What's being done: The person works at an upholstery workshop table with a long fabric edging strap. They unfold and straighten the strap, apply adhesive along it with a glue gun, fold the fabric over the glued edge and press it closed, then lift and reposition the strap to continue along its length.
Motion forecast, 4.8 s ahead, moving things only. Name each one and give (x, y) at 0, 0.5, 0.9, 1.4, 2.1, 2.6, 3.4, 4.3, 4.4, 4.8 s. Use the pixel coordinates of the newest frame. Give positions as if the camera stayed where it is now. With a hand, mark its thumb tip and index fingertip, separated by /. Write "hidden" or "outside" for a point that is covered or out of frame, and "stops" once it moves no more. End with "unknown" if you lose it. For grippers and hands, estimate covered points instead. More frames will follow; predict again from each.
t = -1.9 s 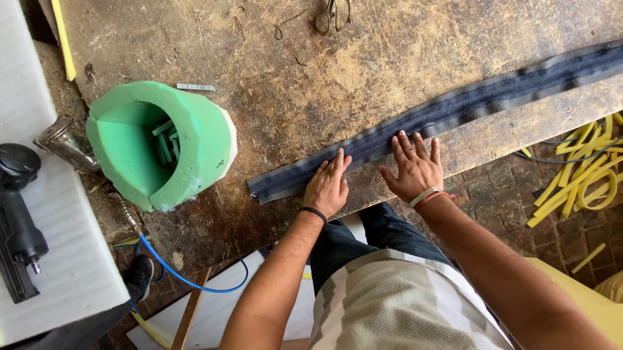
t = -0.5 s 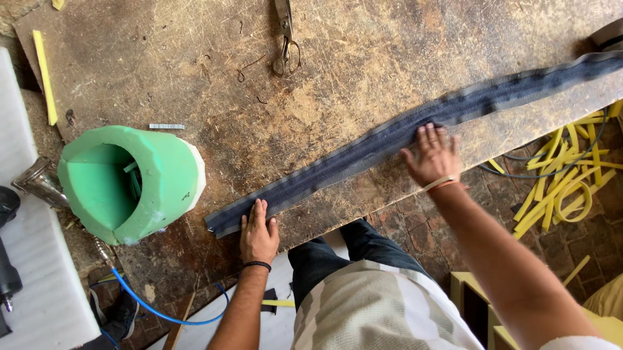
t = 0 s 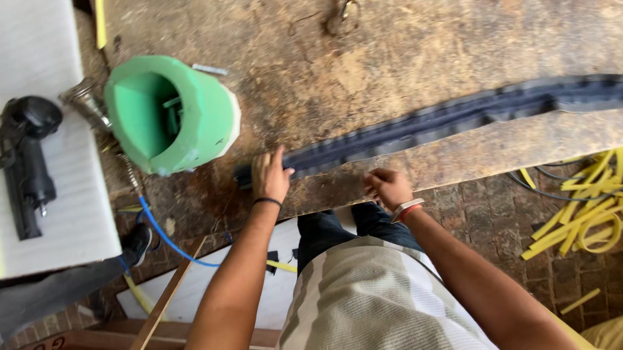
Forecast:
beige fabric strap with black center stripe and navy backing: (458, 114) (450, 124) (473, 121) (503, 115) (519, 146) (498, 148) (458, 137) (583, 139) (571, 147) (527, 118)
left hand: (292, 171)/(282, 149) (313, 184)/(303, 176) (284, 204)/(282, 194) (373, 176)/(367, 161) (327, 183)/(321, 171) (500, 172)/(489, 154) (430, 139)/(420, 131) outside (614, 157)/(603, 137) (555, 106)/(537, 91)
right hand: (368, 175)/(364, 177) (327, 162)/(323, 163) (405, 150)/(398, 148) (402, 152)/(395, 145) (590, 144)/(576, 138) (555, 152)/(542, 142) outside outside outside outside

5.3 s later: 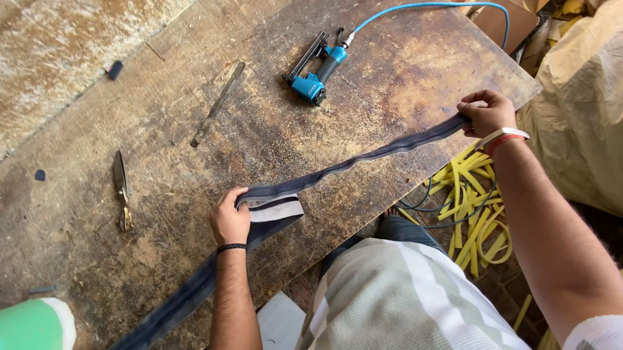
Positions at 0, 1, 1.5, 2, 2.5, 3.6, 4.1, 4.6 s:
beige fabric strap with black center stripe and navy backing: (271, 204) (342, 154) (321, 195) (286, 210) outside outside outside outside
left hand: (243, 201)/(242, 187) (330, 187)/(322, 186) (311, 223)/(301, 219) (292, 219)/(284, 212) (196, 327)/(179, 317) outside outside outside
right hand: (459, 104)/(463, 103) (389, 148)/(381, 121) (416, 91)/(426, 58) (352, 163)/(340, 129) (247, 308)/(217, 305) outside outside outside

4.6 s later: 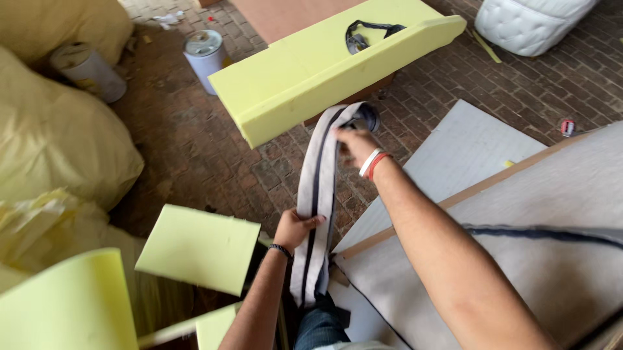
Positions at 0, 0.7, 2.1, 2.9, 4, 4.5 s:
beige fabric strap with black center stripe and navy backing: (317, 185) (305, 45) (342, 109) (342, 109) hidden hidden
gray fabric strap with navy edging: (545, 234) (545, 234) outside outside outside outside
left hand: (322, 218)/(318, 216) (301, 32)/(290, 20) (480, 282)/(492, 280) outside unknown
right hand: (337, 130)/(334, 137) (360, 120)/(359, 121) outside outside unknown

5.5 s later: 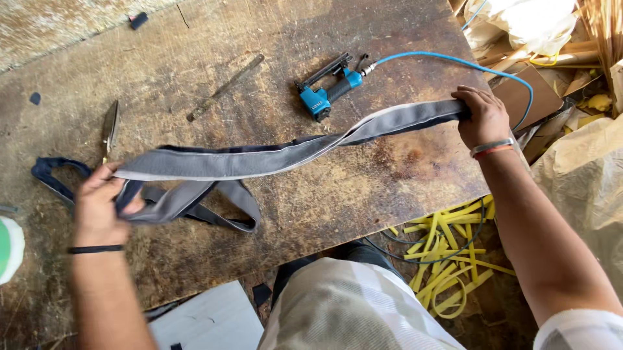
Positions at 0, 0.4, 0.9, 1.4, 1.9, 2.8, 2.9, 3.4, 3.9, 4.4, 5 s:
gray fabric strap with navy edging: (161, 190) (160, 225) (199, 232) (204, 221) (207, 223) (202, 226) (206, 222) (201, 223) (196, 226) (193, 226) (218, 243)
left hand: (129, 181)/(132, 170) (146, 228)/(139, 224) (319, 185)/(314, 165) (312, 200)/(318, 185) (302, 180)/(302, 181) (310, 200)/(299, 189) (307, 201)/(298, 192) (298, 204)/(288, 200) (292, 206)/(284, 204) (278, 202)/(274, 197) (294, 226)/(298, 216)
right hand: (464, 112)/(456, 97) (457, 117)/(450, 97) (452, 139)/(449, 146) (469, 122)/(477, 123) (458, 127)/(464, 120) (419, 155)/(419, 146) (423, 150)/(425, 145) (418, 144)/(415, 135) (347, 191)/(345, 168) (364, 175)/(359, 155) (415, 171)/(416, 172)

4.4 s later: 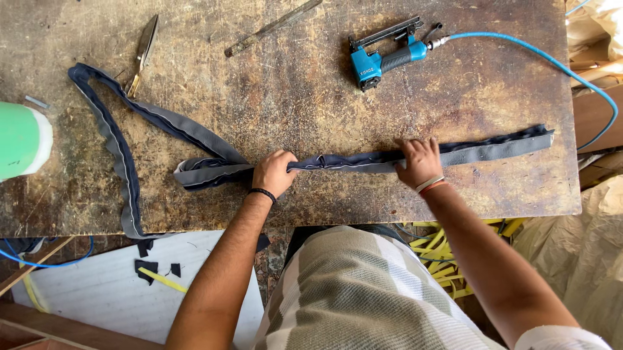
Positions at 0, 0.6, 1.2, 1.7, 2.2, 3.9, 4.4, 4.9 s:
gray fabric strap with navy edging: (209, 174) (230, 195) (226, 195) (262, 173) (351, 110) (267, 150) (225, 148) (248, 157)
left hand: (298, 171)/(295, 165) (309, 198)/(315, 189) (301, 193)/(294, 171) (324, 179)/(310, 165) (186, 168)/(192, 164) (243, 129)/(240, 114) (284, 178)/(277, 170) (327, 210)/(318, 197)
right hand: (395, 165)/(396, 142) (451, 174)/(452, 175) (359, 180)/(356, 157) (299, 158)/(297, 148) (531, 22)/(530, 14) (434, 96)/(428, 86) (464, 107)/(457, 103) (532, 140)/(535, 130)

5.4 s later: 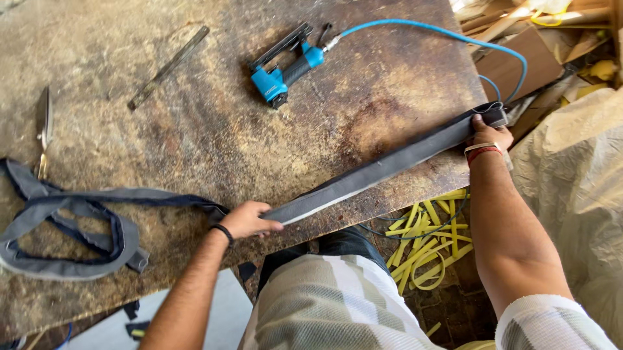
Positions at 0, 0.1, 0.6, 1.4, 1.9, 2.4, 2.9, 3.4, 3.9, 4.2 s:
gray fabric strap with navy edging: (190, 200) (176, 204) (157, 226) (131, 225) (116, 237) (137, 223) (112, 228) (77, 320) (109, 296) (120, 288)
left hand: (278, 229)/(274, 221) (254, 228)/(247, 222) (198, 231)/(194, 209) (109, 237)/(108, 225) (33, 264)/(17, 261) (120, 237)/(119, 242) (48, 264)/(40, 265) outside (111, 293)/(106, 288) (122, 295)/(117, 287)
right hand: (476, 106)/(484, 104) (474, 106)/(482, 104) (457, 119)/(479, 109) (304, 205)/(304, 170) (304, 200)/(304, 164) (193, 237)/(180, 203) (189, 228)/(199, 193) (197, 221)/(213, 187) (202, 212)/(218, 182) (200, 207)/(222, 178)

